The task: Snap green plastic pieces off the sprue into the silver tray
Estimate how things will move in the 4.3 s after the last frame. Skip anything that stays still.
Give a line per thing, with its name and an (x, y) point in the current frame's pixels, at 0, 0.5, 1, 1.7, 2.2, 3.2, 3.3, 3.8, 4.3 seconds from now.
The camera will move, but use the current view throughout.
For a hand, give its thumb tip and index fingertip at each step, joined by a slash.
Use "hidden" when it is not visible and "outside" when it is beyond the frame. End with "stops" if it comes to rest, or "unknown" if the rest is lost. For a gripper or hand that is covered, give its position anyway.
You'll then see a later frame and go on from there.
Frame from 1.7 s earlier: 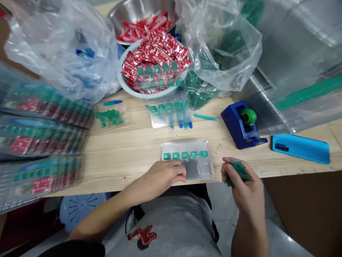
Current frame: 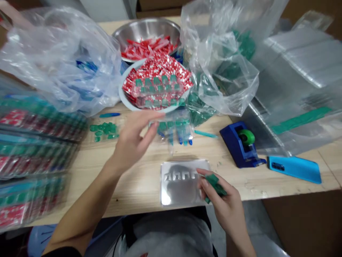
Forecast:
bunch of green plastic pieces: (214, 186) (203, 193) (200, 193) (215, 186) (202, 190) (193, 191) (190, 192) (195, 197) (216, 194)
small green plastic piece: hidden hidden hidden hidden hidden (181, 190) (178, 192) (175, 193) (165, 176)
left hand: (157, 124)/(165, 114) (186, 188)/(193, 178) (183, 186)/(195, 178) (139, 154)/(142, 158) (151, 161)/(159, 156) (149, 168)/(151, 151) (171, 197)/(180, 180) (172, 199)/(175, 190) (168, 182)/(171, 174)
right hand: (200, 178)/(193, 172) (188, 192)/(185, 177) (194, 189)/(186, 184) (214, 182)/(212, 189) (193, 187)/(189, 182) (173, 193)/(183, 194) (169, 197)/(181, 197) (177, 192)/(175, 194) (203, 182)/(198, 184)

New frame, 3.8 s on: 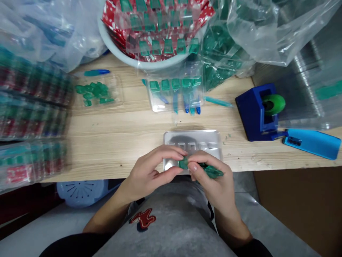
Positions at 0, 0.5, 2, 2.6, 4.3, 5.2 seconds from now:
bunch of green plastic pieces: (207, 170) (231, 167) (207, 176) (232, 166) hidden (208, 160)
small green plastic piece: (183, 164) (172, 146) hidden hidden hidden hidden
small green plastic piece: hidden hidden (185, 161) (185, 148) (181, 147) (181, 147)
left hand: (180, 170)/(184, 161) (174, 152)/(178, 145) (188, 170)/(195, 155) (186, 154)/(193, 144) (187, 154)/(188, 141) (204, 174)/(208, 162)
right hand: (186, 163)/(184, 165) (215, 154)/(209, 156) (191, 169)/(187, 169) (215, 156)/(214, 153) unknown

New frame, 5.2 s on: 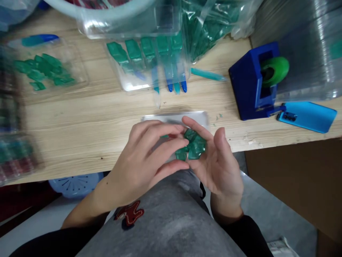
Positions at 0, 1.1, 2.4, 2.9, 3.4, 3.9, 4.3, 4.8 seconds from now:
bunch of green plastic pieces: (192, 146) (228, 137) (210, 138) (203, 146) (203, 144) (222, 149) (236, 144) (235, 143)
small green plastic piece: (181, 153) (175, 133) stops
small green plastic piece: hidden hidden hidden (191, 147) (197, 148) (175, 134) (173, 138) (171, 143)
left hand: (188, 161)/(192, 147) (182, 138)/(182, 131) (179, 139)/(182, 125) (191, 152)/(200, 146) (196, 150)/(205, 145) (176, 142)/(185, 131) (180, 138)/(188, 132) (170, 146)/(172, 137)
right hand: (221, 120)/(187, 119) (261, 124)/(231, 114) (233, 125)/(211, 115) (229, 132)/(201, 120) (226, 130)/(200, 121) (215, 148)/(214, 133) (235, 138)/(235, 126) (232, 137)/(233, 126)

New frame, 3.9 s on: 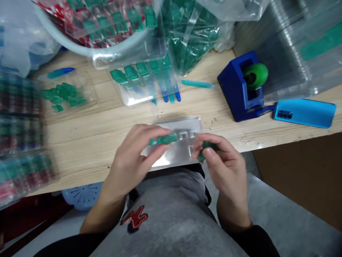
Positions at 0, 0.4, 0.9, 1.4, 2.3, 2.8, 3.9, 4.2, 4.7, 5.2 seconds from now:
bunch of green plastic pieces: (208, 149) (223, 144) (222, 143) (195, 159) (224, 148) (224, 143) (209, 146) (212, 148) (230, 142) (228, 143)
small green plastic piece: (167, 138) (166, 143) (166, 148) (171, 156) (180, 142) (184, 135) hidden hidden hidden hidden
small green plastic piece: hidden hidden hidden hidden hidden hidden (190, 143) (196, 144) (196, 134) (195, 134)
left hand: (169, 146)/(175, 136) (173, 142)/(181, 136) (165, 151)/(166, 142) (167, 163)/(169, 160) (189, 141)/(194, 138) (191, 138)/(185, 135) (184, 146)/(197, 137) (190, 149)/(195, 142) (207, 139)/(199, 133) (197, 139)/(198, 135)
right hand: (202, 148)/(200, 135) (222, 139)/(220, 128) (219, 138)/(218, 128) (181, 158)/(178, 153) (214, 142)/(216, 137) (220, 139)/(217, 131) (204, 152)/(208, 132) (197, 150)/(203, 141) (222, 139)/(225, 131) (220, 138)/(220, 132)

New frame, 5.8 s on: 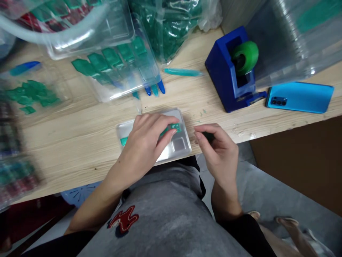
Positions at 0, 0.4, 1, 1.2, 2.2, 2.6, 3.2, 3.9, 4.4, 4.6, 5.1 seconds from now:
clear plastic blister tray: (154, 140) (154, 140) (146, 137) (146, 137) (150, 141) (157, 140) (142, 150) outside outside stops
bunch of green plastic pieces: (208, 137) (195, 136) (189, 128) (185, 125) (190, 124) (210, 136) (197, 159) (197, 135) (147, 120) (130, 131) (129, 153)
small green plastic piece: (125, 141) (125, 141) (121, 138) (119, 138) (126, 140) (128, 141) (105, 157) (6, 18) outside stops
small green plastic piece: hidden hidden (133, 135) (132, 135) (135, 138) (141, 137) (121, 151) (29, 8) outside stops
small green plastic piece: hidden hidden (144, 133) (142, 132) (147, 134) (152, 133) (136, 146) outside outside stops
small green plastic piece: hidden hidden (156, 129) (155, 129) (160, 130) (165, 129) (152, 141) outside outside stops
small green plastic piece: (175, 127) (175, 127) (169, 126) (168, 126) (173, 127) (177, 127) (169, 135) outside outside stops
left hand: (175, 131)/(180, 126) (172, 130)/(179, 126) (120, 134)/(128, 125) (119, 135)/(124, 125) (126, 153)/(131, 148) (155, 157)/(155, 165) (145, 183)/(153, 176) outside (105, 123)/(117, 111) (133, 146)/(135, 128) (129, 163)/(111, 135)
right hand: (195, 133)/(192, 129) (182, 130)/(176, 129) (177, 130)/(169, 124) (176, 129)/(168, 124) (173, 133)/(172, 120) (193, 133)/(192, 126) (186, 146)/(177, 131) (187, 118)/(180, 109) (179, 92)/(145, 90) (161, 119)/(127, 95) (117, 158)/(122, 137)

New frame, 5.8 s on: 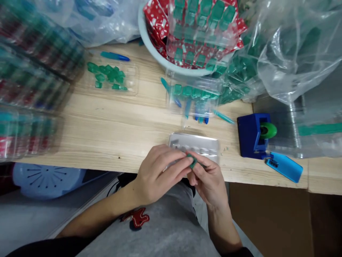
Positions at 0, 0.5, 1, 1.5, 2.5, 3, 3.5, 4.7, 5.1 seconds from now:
bunch of green plastic pieces: (192, 161) (182, 170) (189, 157) (195, 145) (202, 174) (201, 161) (206, 159) (199, 171) (202, 174)
small green plastic piece: hidden (175, 169) (174, 146) stops
left hand: (186, 165)/(192, 160) (175, 172)/(175, 171) (152, 156)/(155, 156) (152, 151)/(158, 150) (191, 169)/(204, 170) (156, 124)/(160, 130) (126, 83)/(122, 70) (198, 175)/(201, 176) (200, 181)/(195, 180)
right hand: (193, 164)/(188, 153) (178, 173)/(175, 160) (180, 151)/(171, 143) (189, 152)/(183, 131) (202, 172)/(201, 164) (203, 159)/(206, 158) (206, 167)/(204, 145) (197, 180)/(207, 167) (195, 188)/(205, 167)

